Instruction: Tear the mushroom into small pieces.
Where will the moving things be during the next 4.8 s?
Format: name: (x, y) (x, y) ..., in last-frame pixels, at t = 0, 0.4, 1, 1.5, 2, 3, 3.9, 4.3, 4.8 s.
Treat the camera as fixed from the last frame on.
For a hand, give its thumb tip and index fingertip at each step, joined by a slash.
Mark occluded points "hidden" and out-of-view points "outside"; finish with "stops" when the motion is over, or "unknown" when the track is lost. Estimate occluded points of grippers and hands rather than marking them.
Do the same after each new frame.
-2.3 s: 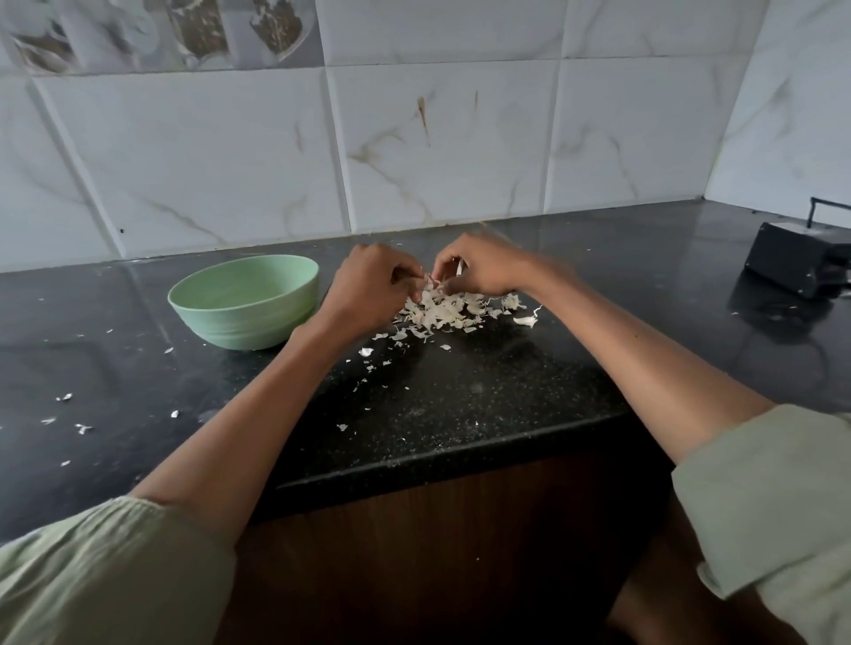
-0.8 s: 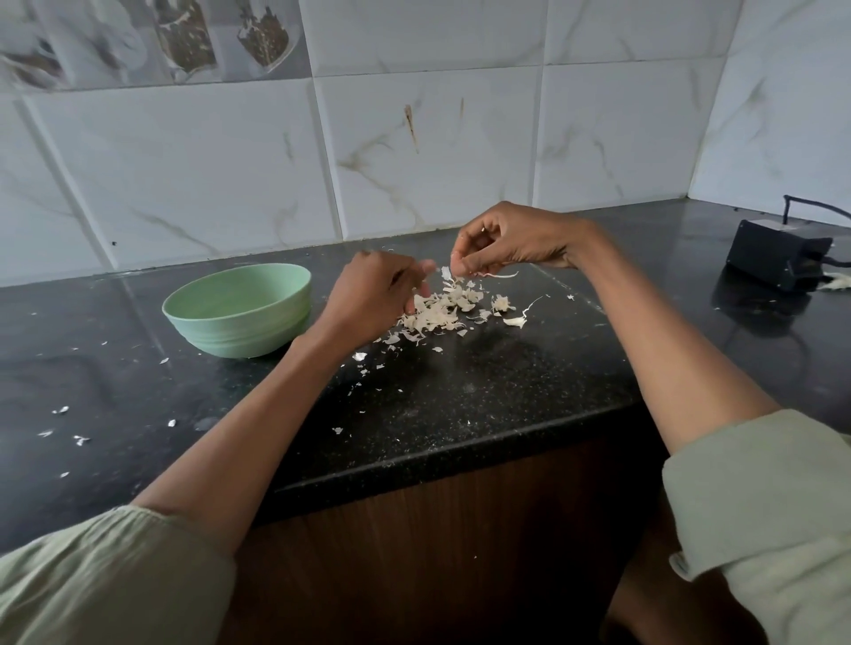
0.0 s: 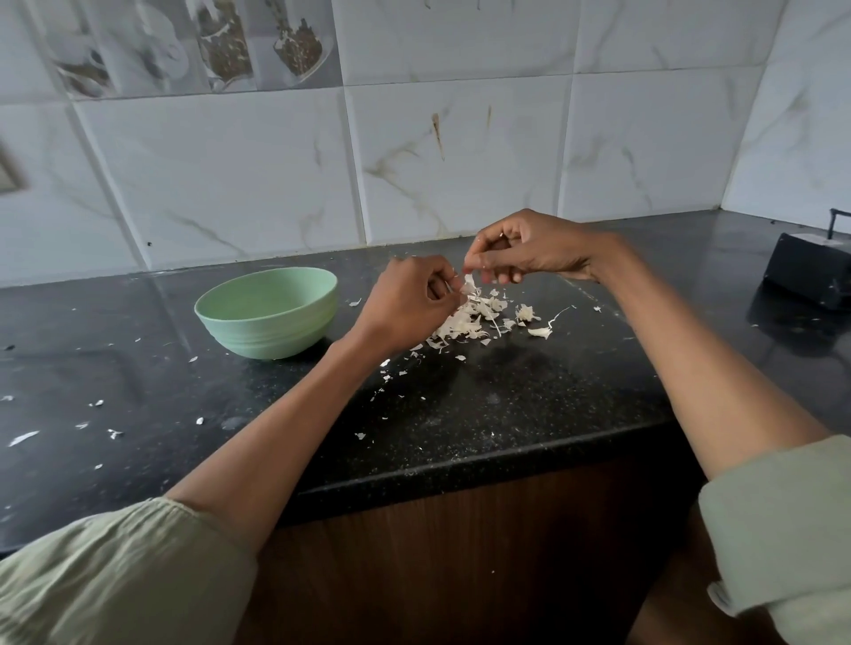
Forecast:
small pale garlic clove: hidden hidden hidden hidden hidden (452, 239) (437, 246) (441, 249) (442, 254)
left hand: (462, 295)/(455, 293) (461, 290)/(456, 290) (465, 290)/(465, 297) (446, 291)/(456, 294) (435, 288)/(453, 287) (461, 252)/(444, 250) (447, 257)/(440, 259) (444, 261)/(434, 256) (443, 262)/(429, 257)
right hand: (469, 263)/(467, 269) (472, 282)/(466, 277) (506, 285)/(505, 283) (514, 294)/(514, 290) (508, 293)/(508, 291) (462, 241)/(458, 237) (443, 246)/(445, 235) (440, 252)/(445, 240) (447, 258)/(448, 251)

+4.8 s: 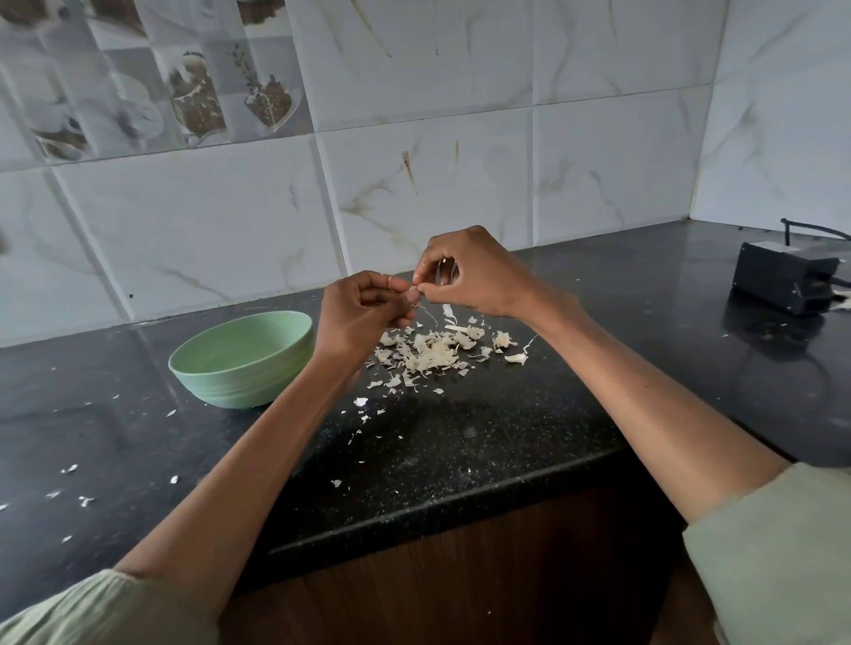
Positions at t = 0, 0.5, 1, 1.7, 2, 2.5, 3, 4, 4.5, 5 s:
small pale garlic clove: (414, 289) (420, 294) (420, 289) (418, 291) (416, 292) (416, 290) (416, 287) hidden hidden (419, 269)
left hand: (414, 297)/(401, 293) (422, 300)/(411, 294) (417, 300)/(413, 289) (421, 300)/(409, 283) (422, 303)/(409, 287) (427, 303)/(406, 290) (424, 297)/(414, 299) (411, 300)/(413, 304) (407, 301)/(410, 313) (394, 294)/(413, 293)
right hand: (419, 293)/(420, 285) (423, 301)/(428, 293) (425, 294)/(429, 289) (439, 283)/(442, 294) (427, 295)/(442, 294) (418, 293)/(422, 290) (421, 292)/(425, 294) (416, 282)/(428, 294) (400, 284)/(418, 297) (421, 262)/(423, 285)

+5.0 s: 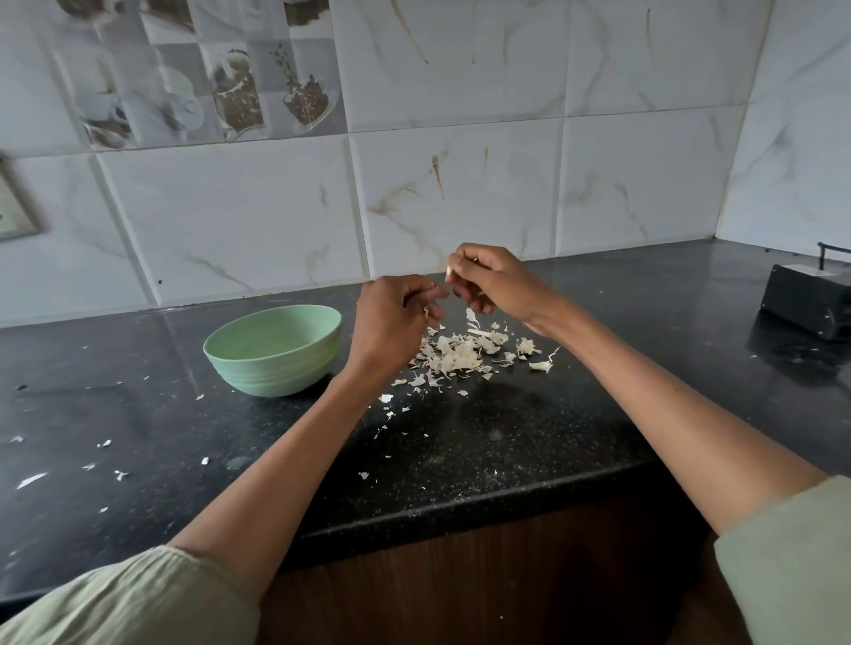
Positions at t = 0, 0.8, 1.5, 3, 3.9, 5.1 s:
small pale garlic clove: (449, 271) (442, 275) (429, 278) (418, 273) (419, 280) (435, 267)
left hand: (423, 295)/(441, 294) (433, 277)/(432, 286) (418, 275)/(426, 292) (403, 258)/(417, 288) (417, 259)/(419, 296) (421, 268)/(417, 276)
right hand: (451, 265)/(452, 288) (444, 284)/(447, 270) (437, 274)/(451, 295) (428, 272)/(431, 280) (421, 287)/(431, 282) (441, 250)/(444, 267)

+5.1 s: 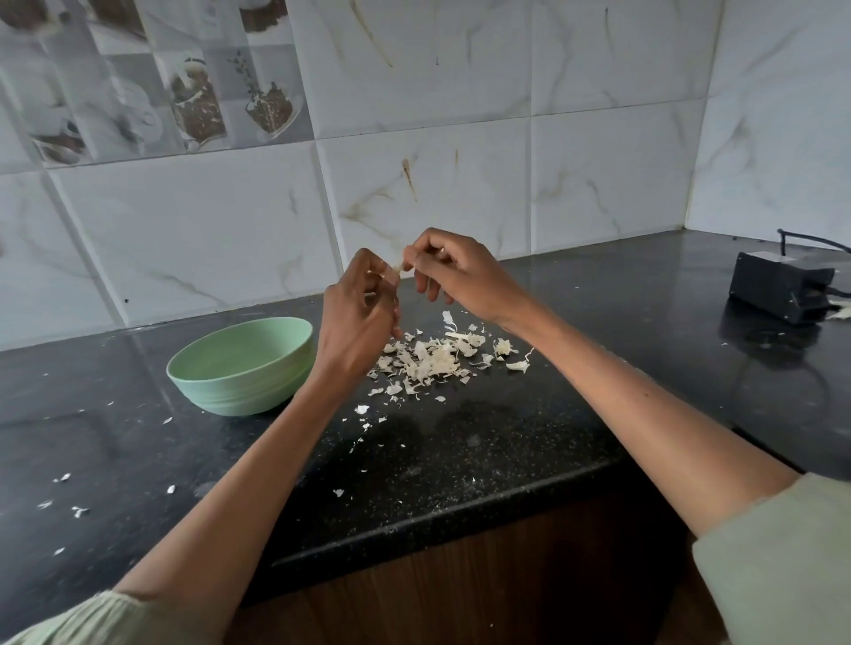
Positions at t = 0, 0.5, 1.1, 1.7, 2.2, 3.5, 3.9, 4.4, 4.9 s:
small pale garlic clove: (406, 273) (399, 279) (399, 278) (423, 275) (290, 301) hidden hidden hidden hidden
papery garlic skin piece: hidden hidden hidden hidden hidden hidden hidden (416, 318) (432, 307)
left hand: (390, 274)/(387, 283) (393, 285)/(393, 298) (388, 278)/(394, 291) (416, 339)/(416, 327) (285, 298)/(271, 317) (395, 293)/(390, 299) (395, 296)/(374, 310) (383, 313)/(392, 324) (432, 319)/(405, 317)
right hand: (410, 255)/(414, 272) (410, 275)/(423, 297) (410, 278)/(411, 294) (436, 271)/(442, 300) (307, 307)/(317, 313) (383, 351)/(381, 345) (397, 329)/(398, 318) (434, 330)/(420, 308) (427, 301)/(426, 297)

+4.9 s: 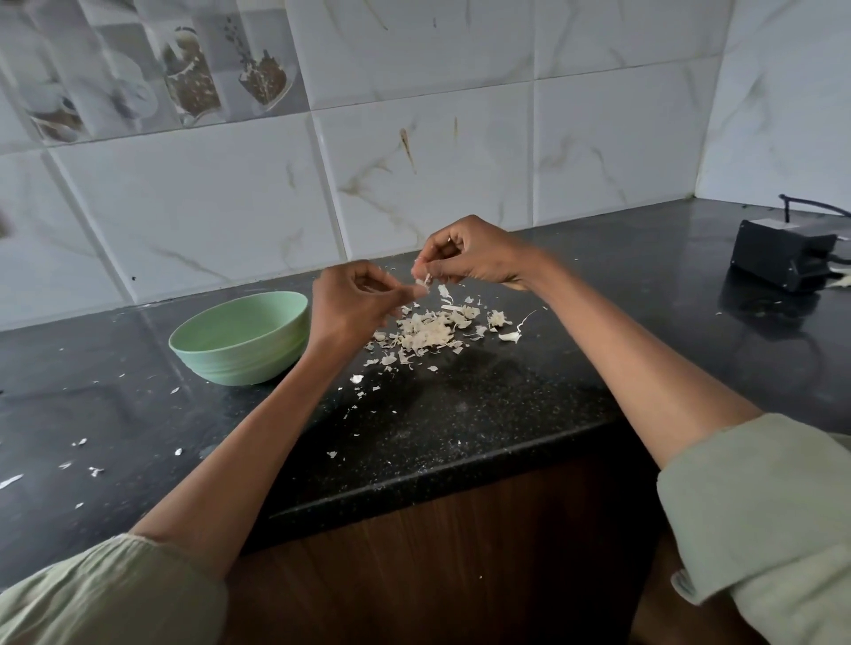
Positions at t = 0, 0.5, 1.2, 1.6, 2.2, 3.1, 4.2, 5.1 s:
papery garlic skin piece: (425, 279) (407, 277) (403, 267) (413, 268) hidden hidden hidden hidden
small pale garlic clove: hidden hidden hidden hidden (471, 300) (464, 258) (409, 265) (395, 262)
left hand: (424, 291)/(398, 289) (411, 283)/(408, 290) (394, 276)/(399, 286) (407, 282)/(412, 288) (369, 271)/(380, 305) (389, 265)/(403, 288) (410, 271)/(401, 272) (384, 268)/(391, 274)
right hand: (420, 274)/(420, 270) (416, 278)/(412, 267) (439, 279)/(423, 272) (418, 270)/(420, 264) (475, 301)/(479, 296) (477, 264)/(479, 271) (417, 265)/(412, 263) (402, 268)/(409, 256)

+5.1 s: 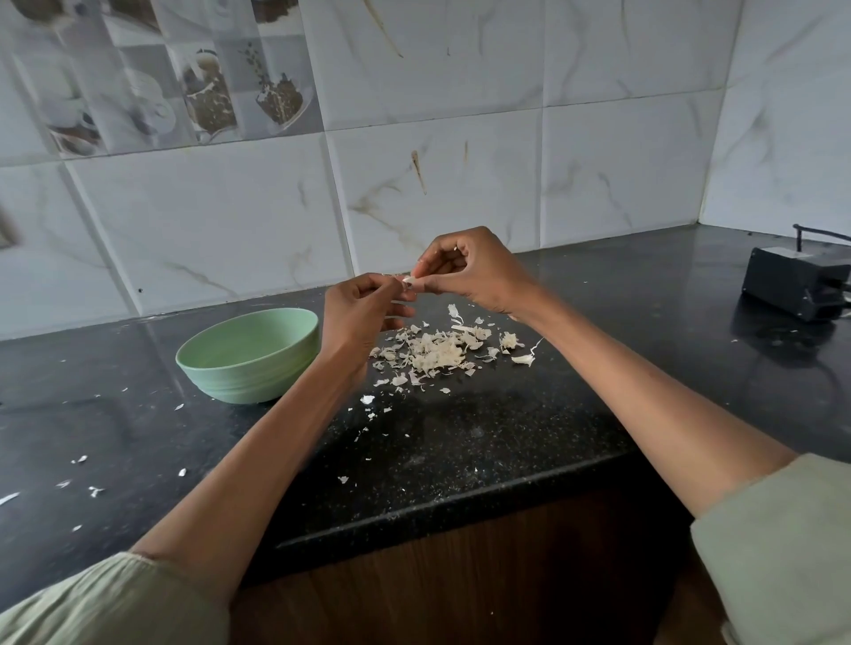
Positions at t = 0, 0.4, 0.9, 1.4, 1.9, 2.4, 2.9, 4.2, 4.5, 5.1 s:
small pale garlic clove: (408, 281) (405, 280) (406, 279) (407, 282) (408, 285) (409, 280) (412, 264) (398, 284) (393, 280) hidden
left hand: (398, 287)/(404, 293) (397, 287)/(401, 294) (398, 284)/(403, 291) (399, 283)/(404, 291) (411, 279)/(399, 299) (407, 286)/(402, 297) (400, 276)/(406, 281) (398, 280)/(407, 314) stops
right hand: (415, 287)/(422, 275) (412, 287)/(418, 276) (417, 280)/(420, 274) (414, 284)/(419, 277) (417, 295)/(411, 286) (423, 283)/(417, 282) (427, 272)/(415, 263) (404, 296)/(405, 302) (403, 290)/(419, 307) (403, 301)/(411, 322)

